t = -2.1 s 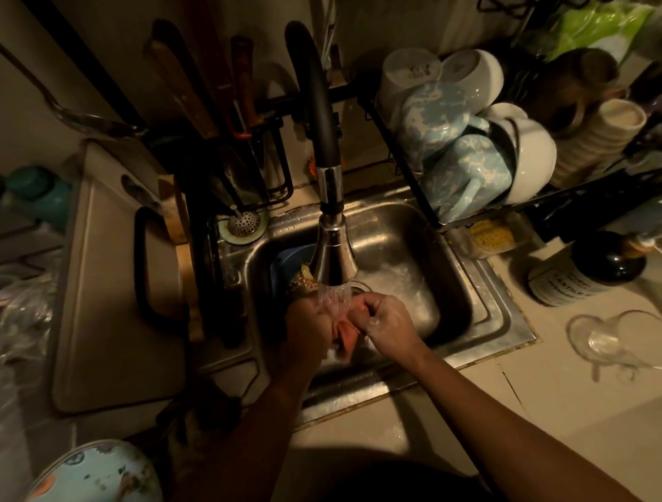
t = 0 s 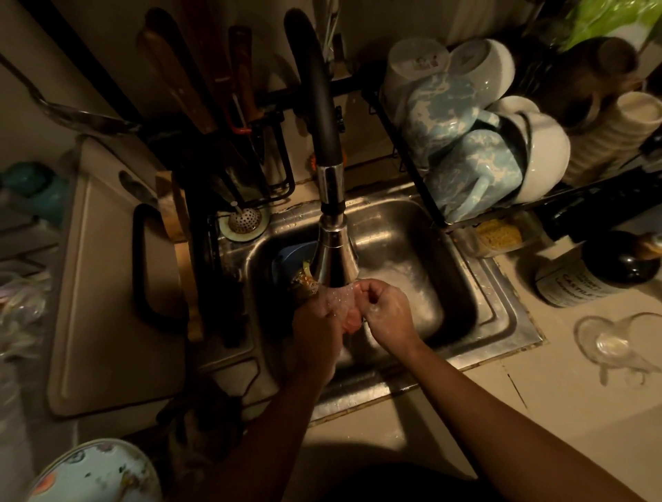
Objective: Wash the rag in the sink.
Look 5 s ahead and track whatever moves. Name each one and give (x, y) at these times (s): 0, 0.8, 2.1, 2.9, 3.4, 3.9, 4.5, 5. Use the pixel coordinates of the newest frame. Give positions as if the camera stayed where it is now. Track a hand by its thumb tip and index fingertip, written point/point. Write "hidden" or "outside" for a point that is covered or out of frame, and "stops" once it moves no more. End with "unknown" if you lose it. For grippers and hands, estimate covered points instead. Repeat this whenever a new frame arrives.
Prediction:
left hand: (340, 301)/(346, 299) (347, 309)/(351, 298) (339, 302)/(345, 302) (326, 314)/(334, 303) (338, 312)/(345, 309) (349, 299)/(346, 302) (331, 299)/(345, 301) (343, 304)/(343, 296)
right hand: (357, 290)/(348, 293) (354, 299)/(351, 301) (349, 311)/(353, 319) (357, 297)/(350, 286) (354, 309)/(351, 314) (354, 312)/(359, 320) (365, 297)/(352, 299) (362, 301)/(358, 282)

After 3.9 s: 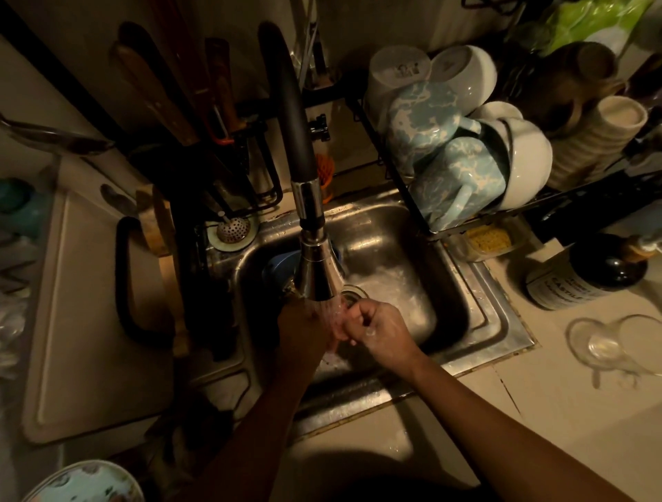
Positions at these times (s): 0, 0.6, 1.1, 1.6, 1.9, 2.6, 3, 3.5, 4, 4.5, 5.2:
orange rag: (335, 323) (342, 317) (345, 314) (342, 322) (337, 322) (335, 321) (338, 320) (344, 319) (337, 324) (348, 326) (343, 323)
left hand: (339, 309)/(335, 312) (320, 309)/(334, 312) (333, 314)/(333, 306) (328, 319)/(328, 316) (321, 314)/(324, 311) (322, 323)/(328, 315) (325, 318)/(331, 311) (332, 308)/(333, 305) (326, 314)/(331, 304) (328, 311)/(331, 309) (323, 321)/(329, 316)
right hand: (344, 321)/(350, 330) (354, 306)/(342, 309) (351, 310)/(347, 291) (349, 311)/(344, 320) (336, 314)/(336, 325) (331, 314)/(333, 329) (333, 309)/(331, 321) (343, 308)/(338, 300) (332, 314)/(323, 319) (354, 318)/(347, 311) (345, 305)/(340, 326)

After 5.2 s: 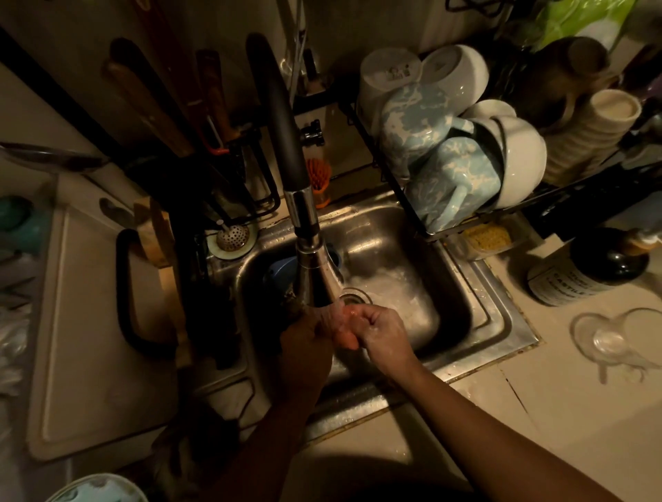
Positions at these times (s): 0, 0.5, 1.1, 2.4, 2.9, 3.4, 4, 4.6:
orange rag: (344, 327) (341, 317) (344, 314) (362, 297) (356, 292) (356, 293) (372, 301) (377, 309)
left hand: (325, 326)/(331, 320) (319, 323)/(315, 315) (316, 306)/(310, 311) (316, 256)/(303, 247) (325, 146)/(314, 123) (321, 165)/(309, 128) (379, 308)/(373, 294) (362, 302)/(371, 278)
right hand: (346, 308)/(341, 330) (340, 306)/(339, 318) (340, 308)/(343, 322) (352, 278)/(343, 271) (352, 262)/(340, 265) (352, 280)/(343, 270) (367, 305)/(358, 299) (375, 303)/(363, 313)

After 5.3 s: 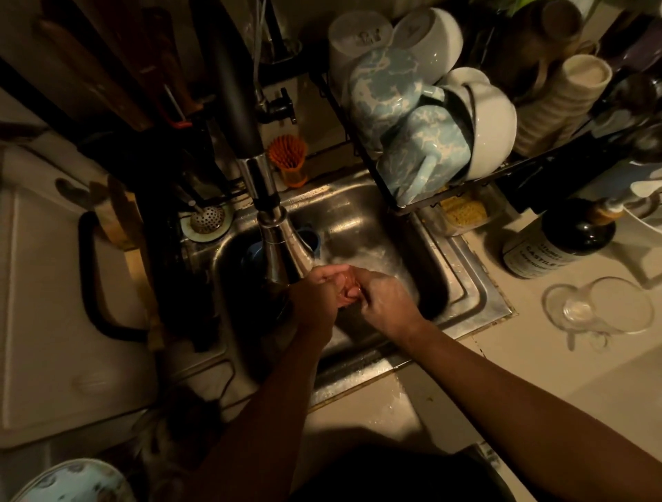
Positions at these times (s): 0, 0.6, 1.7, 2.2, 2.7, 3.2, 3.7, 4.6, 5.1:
orange rag: (349, 286) (363, 276) (358, 282) (350, 284) (347, 279) (351, 277) (349, 283) (349, 289) (356, 279)
left hand: (337, 281)/(346, 270) (347, 275)/(347, 268) (333, 276)/(354, 268) (339, 279)/(346, 268) (332, 269)/(334, 260) (345, 279)/(346, 260) (331, 285)/(341, 260) (336, 280)/(351, 269) (350, 268)/(350, 259)
right hand: (356, 293)/(342, 273) (358, 280)/(365, 257) (348, 278)/(339, 278) (359, 279)/(351, 273) (336, 284)/(340, 262) (347, 268)/(343, 275) (356, 249)/(337, 272) (357, 282)/(358, 283) (347, 289)/(347, 265)

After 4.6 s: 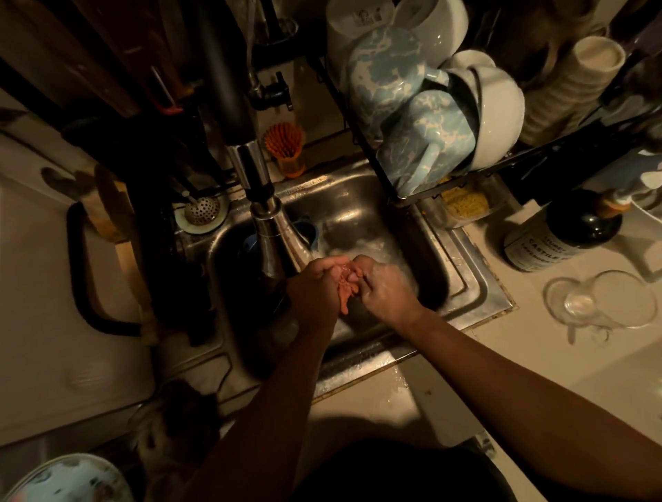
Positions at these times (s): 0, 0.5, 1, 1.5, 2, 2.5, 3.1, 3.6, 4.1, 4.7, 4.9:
orange rag: (346, 283) (354, 272) (353, 278) (359, 272) (352, 260) (357, 271) (348, 272) (534, 302) outside hidden hidden
left hand: (334, 273)/(349, 262) (348, 261)/(348, 252) (369, 283)/(359, 264) (350, 262)/(360, 242) (358, 267)/(355, 255) (350, 261)/(358, 259) (337, 278)/(342, 257) (509, 312)/(531, 303) outside unknown
right hand: (355, 275)/(356, 276) (345, 283)/(345, 257) (359, 285)/(352, 274) (364, 253)/(345, 274) (360, 261)/(348, 260) (362, 263)/(361, 264) (356, 272)/(353, 274) (600, 255)/(515, 254) outside unknown

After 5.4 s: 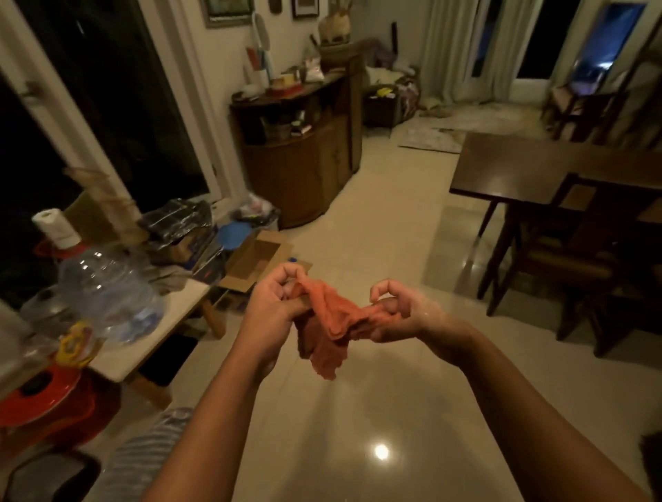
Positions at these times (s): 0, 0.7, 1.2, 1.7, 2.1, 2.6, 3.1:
orange rag: (331, 324) (342, 174) (385, 140) (403, 118) (424, 109) (455, 113) (473, 135)
left hand: (320, 303)/(312, 287) (341, 160)/(340, 167) (379, 125)/(376, 128) (402, 112)/(404, 110) (425, 98)/(427, 99) (460, 97)/(457, 102) (487, 124)/(484, 126)
right hand: (374, 335)/(371, 306) (364, 173)/(365, 168) (400, 143)/(400, 140) (414, 106)/(414, 106) (429, 108)/(432, 116) (459, 123)/(458, 125) (482, 141)/(484, 142)

